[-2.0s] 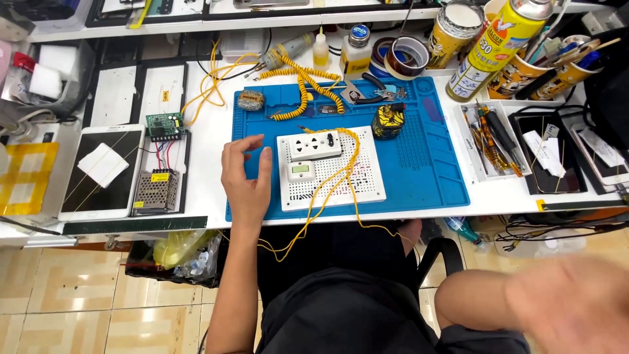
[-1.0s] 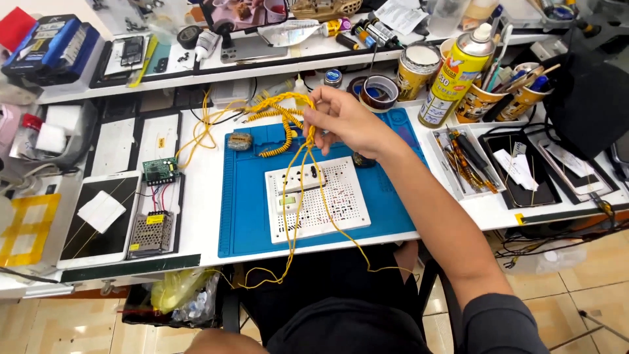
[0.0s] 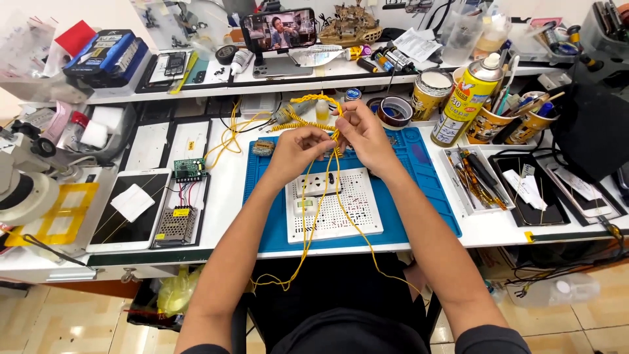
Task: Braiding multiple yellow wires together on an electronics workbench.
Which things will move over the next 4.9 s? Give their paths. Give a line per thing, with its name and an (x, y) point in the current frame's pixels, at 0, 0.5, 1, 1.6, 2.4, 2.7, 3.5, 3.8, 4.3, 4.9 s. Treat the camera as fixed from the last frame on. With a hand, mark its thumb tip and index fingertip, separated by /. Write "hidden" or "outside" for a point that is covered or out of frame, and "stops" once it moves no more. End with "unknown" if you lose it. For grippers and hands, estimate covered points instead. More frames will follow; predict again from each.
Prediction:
yellow wire bundle: (336, 128) (326, 125) (324, 128) (321, 131) (321, 129) (325, 125) (325, 126) (321, 137) (322, 141) (322, 144)
left hand: (333, 144)/(332, 140) (326, 132)/(326, 131) (322, 134)/(330, 126) (323, 141)/(325, 130) (322, 138)/(319, 131) (326, 138)/(325, 124) (321, 139)/(324, 128) (279, 83)/(278, 86) (282, 76)/(272, 74) (281, 68)/(271, 67)
right hand: (338, 120)/(335, 111) (332, 142)/(329, 115) (332, 137)/(334, 102) (336, 137)/(323, 123) (332, 133)/(323, 127) (335, 128)/(327, 118) (327, 134)/(325, 123) (329, 139)/(323, 134) (327, 142)/(318, 137) (327, 146)/(317, 140)

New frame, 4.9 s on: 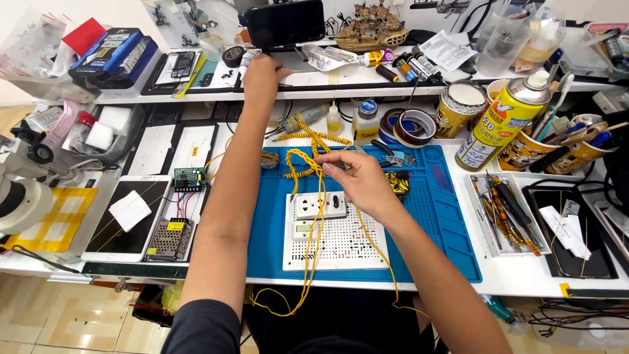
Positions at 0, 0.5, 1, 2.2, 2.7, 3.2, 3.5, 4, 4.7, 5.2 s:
yellow wire bundle: (316, 167) (322, 151) (329, 149) (331, 154) (330, 154) stops
printed plastic packet: (328, 57) (328, 57) (328, 57) (328, 57) (328, 57) (328, 57) (328, 57) (342, 65) (306, 65) (300, 68)
left hand: (290, 70)/(280, 69) (284, 92)/(283, 90) (281, 98)/(284, 92) (268, 72)/(247, 42) (267, 72)/(248, 40) (288, 66)/(278, 56) (331, 75)/(326, 57) (319, 75)/(329, 72) (319, 83)/(314, 76) (359, 67)/(367, 50)
right hand: (324, 168)/(315, 160) (334, 155)/(328, 147) (340, 151)/(334, 143) (340, 155)/(333, 148) (340, 154)/(334, 148) (338, 156)/(330, 148) (338, 156)/(330, 149) stops

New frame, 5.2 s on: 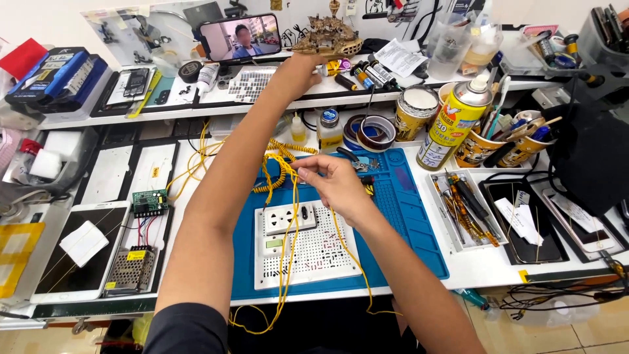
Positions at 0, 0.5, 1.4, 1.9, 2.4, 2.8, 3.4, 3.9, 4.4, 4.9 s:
yellow wire bundle: (290, 170) (289, 172) (287, 171) (289, 172) (295, 182) (291, 170) (296, 155) (289, 157) (293, 156) (281, 161)
yellow and purple glue tube: (336, 67) (294, 70) (266, 81) (252, 86) stops
black tube with yellow band: (346, 82) (346, 82) (346, 82) (351, 85) (361, 81) (370, 77) (355, 87) stops
blue and orange tube: (362, 77) (362, 77) (362, 77) (365, 82) (385, 74) (385, 74) (368, 83) stops
left hand: (318, 78)/(325, 62) (273, 72)/(282, 62) (261, 82)/(271, 70) (345, 83)/(366, 72) (366, 77)/(388, 64) (356, 75)/(376, 47) (306, 183)/(288, 175) (280, 169)/(286, 157) (276, 174)/(292, 157) (282, 170)/(288, 168)
right hand: (298, 172)/(291, 166) (297, 174)/(288, 166) (296, 174)/(288, 167) (297, 173)/(288, 166) (297, 170)/(291, 170) (299, 170)/(291, 163) (304, 154)/(300, 146) (296, 170)/(289, 149) (304, 163)/(294, 149) (294, 168)/(286, 152)

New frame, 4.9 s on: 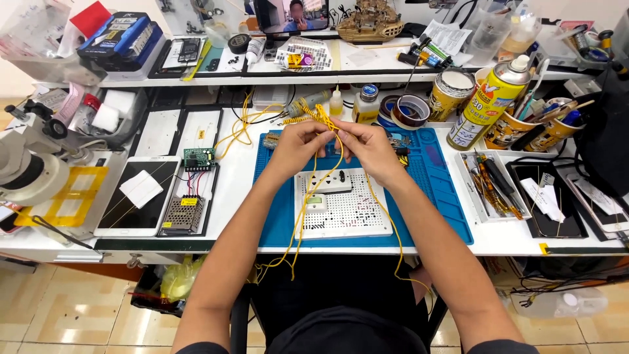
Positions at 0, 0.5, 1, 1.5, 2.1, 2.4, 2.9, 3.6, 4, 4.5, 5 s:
yellow wire bundle: (330, 125) (331, 126) (327, 124) (321, 122) (217, 90) (273, 103) (312, 120) (322, 124) stops
left hand: (332, 133)/(337, 132) (332, 130)/(337, 140) (334, 132)/(327, 132) (326, 127)/(327, 126) (223, 88)/(230, 81) (282, 110)/(288, 109) (315, 130)/(315, 115) (320, 134)/(325, 100) (321, 130)/(323, 106) (327, 133)/(326, 125) (332, 140)/(321, 128)
right hand: (342, 132)/(334, 118) (341, 129)/(339, 127) (330, 146)/(329, 124) (340, 137)/(346, 114) (522, 305)/(502, 262) (523, 291)/(521, 254) (327, 152)/(320, 117) (341, 132)/(328, 127) (334, 131)/(329, 123) stops

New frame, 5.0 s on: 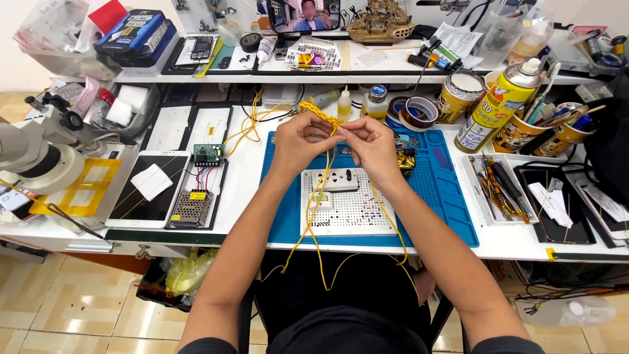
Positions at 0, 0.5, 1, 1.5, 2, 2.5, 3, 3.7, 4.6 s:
yellow wire bundle: (333, 123) (333, 123) (334, 127) (328, 125) (329, 130) (324, 126) (326, 125) (319, 131) (319, 128)
left hand: (341, 137)/(331, 125) (331, 136)/(332, 124) (333, 137)/(338, 130) (333, 127)/(331, 132) (329, 133)/(327, 131) (328, 126)/(323, 127) (332, 127)/(326, 124) (325, 142)/(321, 136) (324, 143)/(328, 137)
right hand: (342, 130)/(341, 124) (342, 128)/(338, 124) (343, 128)/(339, 127) (336, 137)/(339, 132) (338, 136)/(339, 136) (334, 140)/(329, 132) (340, 141)/(330, 133) (370, 167)/(348, 143) (532, 254)/(528, 236)

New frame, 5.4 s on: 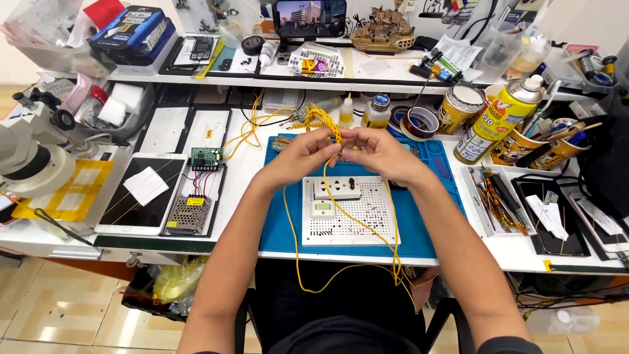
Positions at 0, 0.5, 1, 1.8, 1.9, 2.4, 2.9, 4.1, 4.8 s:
yellow wire bundle: (334, 133) (339, 139) (338, 144) (348, 136) (349, 134) (348, 133) (345, 133) (393, 124) (386, 128)
left hand: (340, 145)/(349, 140) (339, 153)/(346, 112) (337, 157)/(346, 116) (342, 155)/(343, 133) (345, 151)/(339, 139) (346, 150)/(343, 142) (350, 163)/(342, 144) (303, 235)/(315, 217) (130, 332)/(130, 328)
right hand: (339, 150)/(333, 142) (346, 150)/(341, 144) (346, 152)/(339, 141) (345, 149)/(345, 145) (346, 145)/(346, 143) (348, 140)/(348, 143) (345, 141)/(347, 142) (395, 116)/(391, 125) (384, 121)/(385, 130)

